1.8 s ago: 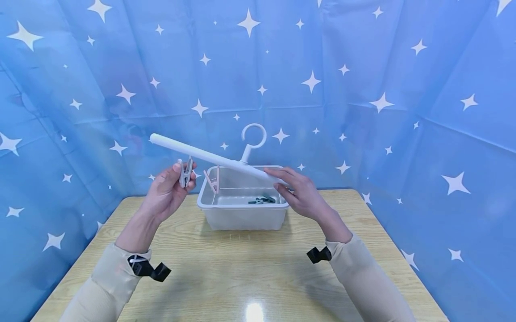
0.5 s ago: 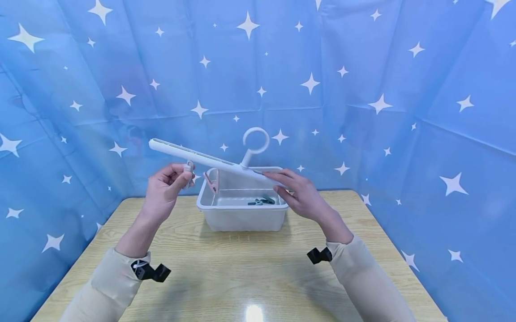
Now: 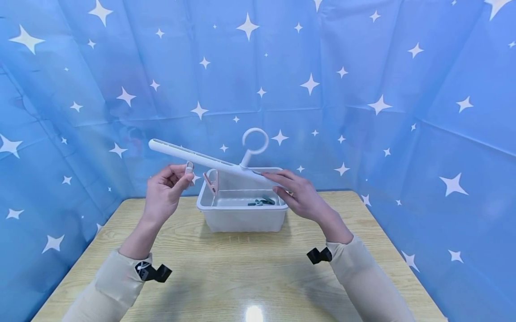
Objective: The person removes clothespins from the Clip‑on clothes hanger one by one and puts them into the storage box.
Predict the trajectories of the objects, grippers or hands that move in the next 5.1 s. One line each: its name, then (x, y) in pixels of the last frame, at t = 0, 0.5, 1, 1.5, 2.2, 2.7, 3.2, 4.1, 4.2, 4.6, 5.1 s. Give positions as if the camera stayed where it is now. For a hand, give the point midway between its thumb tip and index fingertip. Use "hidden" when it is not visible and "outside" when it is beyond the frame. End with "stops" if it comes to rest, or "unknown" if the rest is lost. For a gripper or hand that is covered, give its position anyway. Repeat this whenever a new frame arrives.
gray clothespin: (189, 170) (189, 170) (189, 170) (188, 169) (187, 167) (191, 167) (196, 168) (202, 172) (203, 173) hidden hidden
left hand: (198, 173) (199, 174) (199, 172) (197, 170) (196, 173) (199, 173) (203, 173) (212, 177) (214, 179) (216, 182) (218, 185)

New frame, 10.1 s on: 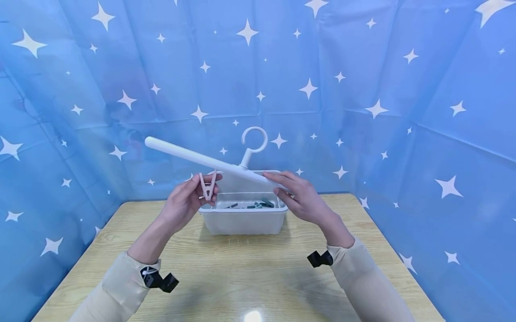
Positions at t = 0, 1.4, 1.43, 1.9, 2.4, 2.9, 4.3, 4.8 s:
pink clothespin: (208, 189) (209, 186) (209, 186) (209, 183) (209, 181) (206, 181) (204, 176) (209, 176)

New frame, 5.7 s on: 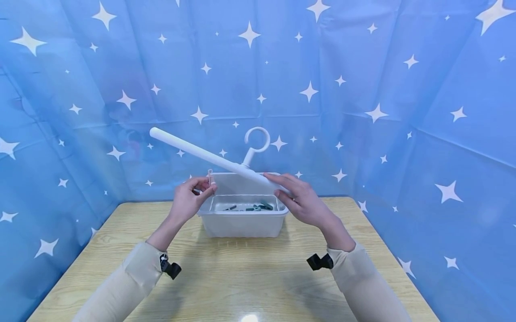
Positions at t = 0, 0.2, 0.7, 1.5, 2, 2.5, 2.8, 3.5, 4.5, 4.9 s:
pink clothespin: (211, 181) (211, 182) (212, 184) (213, 188) (220, 198) (227, 206) stops
left hand: (221, 185) (221, 186) (222, 189) (222, 193) (221, 191) (217, 189) (213, 189) (211, 186) (203, 175) (207, 176)

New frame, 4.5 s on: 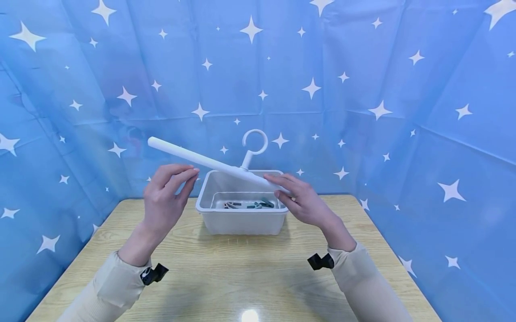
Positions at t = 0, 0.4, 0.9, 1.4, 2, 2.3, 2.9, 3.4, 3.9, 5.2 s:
white plastic clothes hanger: (242, 174) (240, 175) (238, 181) (238, 187) (239, 194) (238, 200) (238, 213) (239, 225) (240, 235) (239, 260)
left hand: (204, 174) (208, 175) (207, 173) (209, 182) (209, 191) (210, 198) (211, 214) (211, 229) (214, 239) (216, 264)
right hand: (277, 185) (276, 187) (274, 191) (276, 195) (277, 201) (277, 205) (276, 216) (276, 227) (278, 237) (275, 262)

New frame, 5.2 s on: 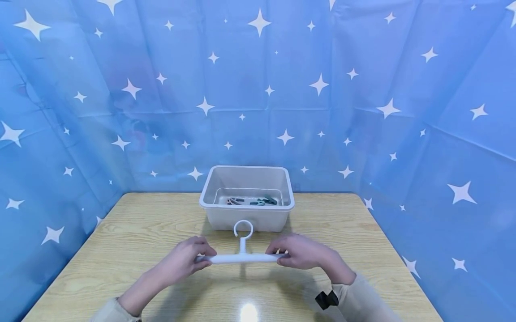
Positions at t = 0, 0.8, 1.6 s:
white plastic clothes hanger: (243, 258) (243, 267) (245, 275)
left hand: (220, 261) (222, 269) (223, 277)
right hand: (279, 260) (280, 268) (278, 277)

